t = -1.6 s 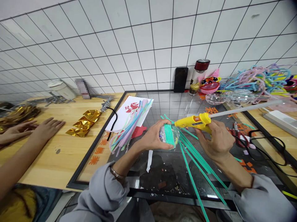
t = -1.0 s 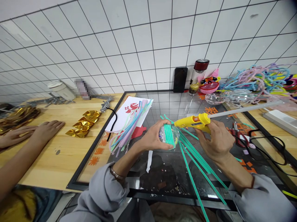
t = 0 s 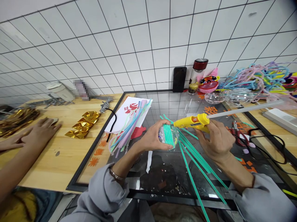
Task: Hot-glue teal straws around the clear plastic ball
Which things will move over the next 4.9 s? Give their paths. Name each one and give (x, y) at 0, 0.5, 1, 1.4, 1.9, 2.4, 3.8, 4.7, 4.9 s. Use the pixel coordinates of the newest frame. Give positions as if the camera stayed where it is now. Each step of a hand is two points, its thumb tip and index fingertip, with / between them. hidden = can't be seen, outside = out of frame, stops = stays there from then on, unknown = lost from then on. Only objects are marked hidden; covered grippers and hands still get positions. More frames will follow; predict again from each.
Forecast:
clear plastic ball with teal strips: (168, 136) (169, 136) (169, 136) (169, 136) (168, 136) (168, 136) (168, 136) (163, 130) (157, 124)
yellow hot glue gun: (194, 121) (193, 121) (193, 121) (194, 121) (195, 122) (194, 121) (196, 120) (206, 115) (204, 118)
left hand: (171, 148)/(170, 125) (172, 148)/(171, 125) (172, 149)/(170, 124) (172, 149)/(171, 124) (172, 148)/(171, 125) (172, 149)/(171, 125) (172, 149)/(172, 126) (167, 140)/(164, 119) (162, 133)/(156, 112)
right hand: (195, 127)/(202, 120) (196, 127)/(202, 121) (196, 127)/(201, 122) (197, 127)/(202, 123) (199, 126)/(203, 123) (199, 127)/(202, 123) (199, 126)/(203, 123) (205, 119)/(213, 117) (204, 119)/(207, 116)

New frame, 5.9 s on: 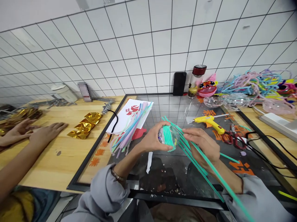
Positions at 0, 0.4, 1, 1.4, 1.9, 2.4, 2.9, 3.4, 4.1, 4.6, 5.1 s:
long teal straw: (212, 166) (204, 174) (202, 173) (202, 174) (199, 174) stops
left hand: (172, 149)/(170, 126) (174, 152)/(174, 129) (174, 152)/(175, 130) stops
right hand: (188, 138)/(184, 137) (185, 139)/(179, 140) (183, 141)/(177, 140) (182, 142)/(176, 139) stops

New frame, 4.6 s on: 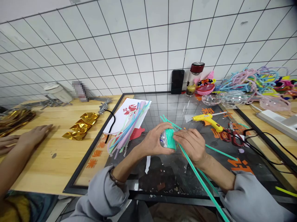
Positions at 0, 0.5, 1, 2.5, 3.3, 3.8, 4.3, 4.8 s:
yellow hot glue gun: (206, 119) (206, 119) (206, 119) (204, 118) (195, 116) (191, 118) stops
long teal straw: (196, 173) (196, 174) (193, 175) (190, 172) (186, 172) stops
left hand: (174, 153)/(174, 129) (174, 152)/(174, 130) (173, 151)/(174, 130) (170, 145)/(169, 126) stops
right hand: (180, 142)/(173, 139) (180, 142)/(173, 139) (179, 140)/(172, 139) (203, 122)/(212, 122) (196, 122)/(200, 117) (192, 124)/(197, 120) stops

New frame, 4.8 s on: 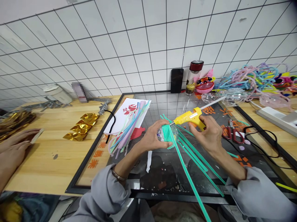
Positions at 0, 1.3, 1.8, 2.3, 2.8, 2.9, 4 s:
right hand: (191, 123)/(195, 120) (188, 125)/(191, 123) (187, 126)/(190, 124) (186, 127)/(190, 125) (186, 126)/(190, 125) (186, 126)/(190, 125) (193, 122)/(196, 124)

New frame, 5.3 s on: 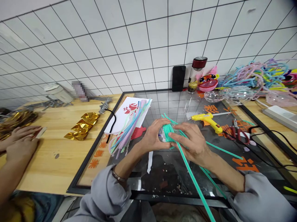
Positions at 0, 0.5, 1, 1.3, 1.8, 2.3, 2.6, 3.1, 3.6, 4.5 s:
long teal straw: (189, 171) (203, 167) (203, 166) (203, 166) (203, 166) (203, 166) (201, 166) (201, 166) (200, 166) (106, 117)
left hand: (173, 144)/(172, 125) (174, 144)/(172, 125) (174, 145)/(173, 126) (174, 144)/(172, 126) (174, 144)/(170, 122) (174, 145)/(174, 125) (175, 145)/(175, 127) (175, 145)/(174, 126) (178, 155)/(176, 127) (170, 143)/(165, 119)
right hand: (176, 142)/(169, 136) (178, 137)/(172, 135) (177, 137)/(173, 136) (177, 137)/(172, 135) (177, 137)/(172, 134) (177, 136)/(172, 134) (177, 136)/(171, 133) (177, 137)/(172, 133) (177, 137)/(172, 134) (202, 121)/(212, 122)

